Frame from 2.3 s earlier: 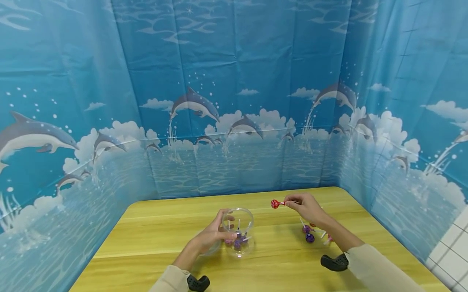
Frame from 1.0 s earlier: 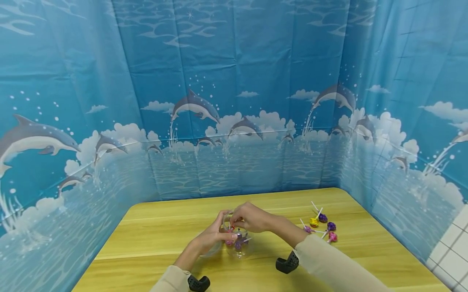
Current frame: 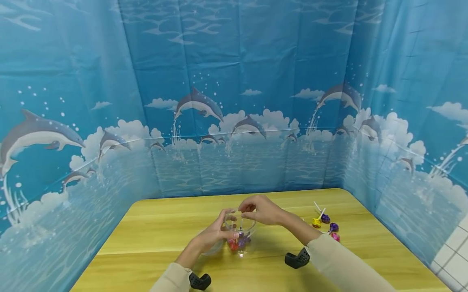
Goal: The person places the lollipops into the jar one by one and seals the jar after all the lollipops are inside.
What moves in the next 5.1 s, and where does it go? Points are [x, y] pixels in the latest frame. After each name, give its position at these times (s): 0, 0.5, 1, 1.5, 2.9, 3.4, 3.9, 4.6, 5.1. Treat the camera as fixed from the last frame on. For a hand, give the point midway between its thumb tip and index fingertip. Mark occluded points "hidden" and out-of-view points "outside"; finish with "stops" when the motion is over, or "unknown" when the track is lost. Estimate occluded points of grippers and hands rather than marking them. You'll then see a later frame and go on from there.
bright pink lollipop: [336, 237] [336, 237] [336, 237] [336, 237] hidden hidden [330, 236] [303, 219] [280, 209]
right hand: [247, 215] [266, 211] [285, 211] [304, 215] [337, 250] [331, 241] [329, 227] [316, 215] [294, 204]

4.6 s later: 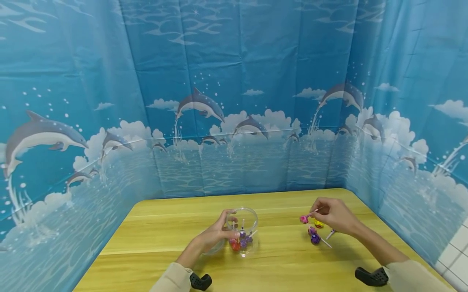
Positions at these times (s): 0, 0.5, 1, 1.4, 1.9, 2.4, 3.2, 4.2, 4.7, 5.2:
bright pink lollipop: [305, 219] [282, 209] [251, 208] [236, 215] [238, 235] hidden hidden hidden hidden hidden
purple lollipop: [315, 239] [315, 239] [315, 239] [315, 239] [315, 239] [315, 239] [315, 239] [315, 239] [316, 239] [307, 228]
right hand: [318, 215] [296, 204] [264, 201] [247, 208] [242, 206] [257, 204] [292, 206] [324, 221] [312, 222] [315, 217]

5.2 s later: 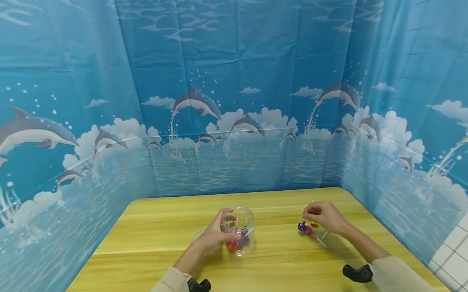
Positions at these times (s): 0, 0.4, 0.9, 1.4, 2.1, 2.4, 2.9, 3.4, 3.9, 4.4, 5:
purple lollipop: [302, 226] [289, 218] [269, 206] [248, 209] [239, 221] [241, 234] [241, 234] [241, 234] [241, 234] [241, 234] hidden
right hand: [310, 216] [304, 209] [286, 198] [264, 199] [246, 208] [247, 206] [261, 205] [281, 203] [302, 207] [317, 221] [324, 242]

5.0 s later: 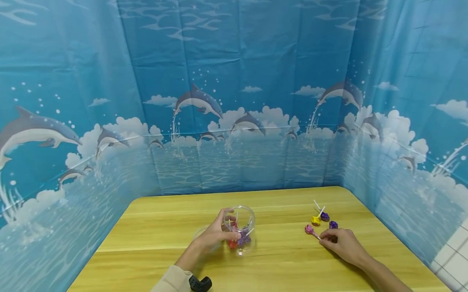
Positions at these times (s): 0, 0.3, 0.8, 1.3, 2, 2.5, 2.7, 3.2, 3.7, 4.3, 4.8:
pink lollipop: [309, 230] [309, 232] [307, 220] [298, 210] [266, 200] [246, 209] [242, 217] [240, 237] [241, 242] stops
right hand: [325, 242] [326, 239] [325, 225] [317, 215] [286, 202] [265, 206] [257, 210] [250, 224] [246, 220] [260, 212] [281, 207]

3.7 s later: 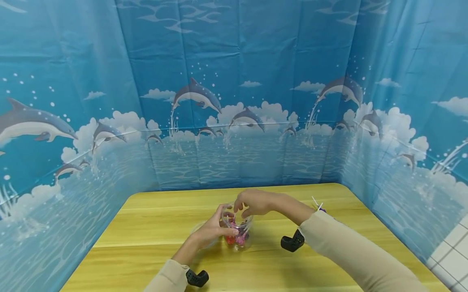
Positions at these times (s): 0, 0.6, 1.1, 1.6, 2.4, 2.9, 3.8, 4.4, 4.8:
purple lollipop: [331, 221] [331, 221] [331, 221] [331, 221] [324, 222] [317, 219] [306, 214] [285, 202] [268, 196]
right hand: [245, 216] [259, 208] [279, 204] [303, 201] [325, 229] [319, 221] [317, 204] [298, 193] [282, 187]

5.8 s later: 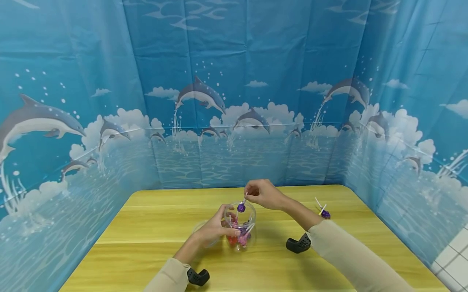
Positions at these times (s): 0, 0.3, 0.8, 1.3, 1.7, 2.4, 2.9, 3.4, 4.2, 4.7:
purple lollipop: [241, 208] [240, 222] stops
yellow lollipop: [317, 218] [317, 218] [317, 218] [317, 218] [317, 218] [317, 218] [317, 219] [317, 215] [300, 203] [286, 200]
right hand: [251, 198] [248, 198] [261, 198] [290, 192] [307, 190] [329, 200] [330, 209] [333, 207] [316, 195] [303, 191]

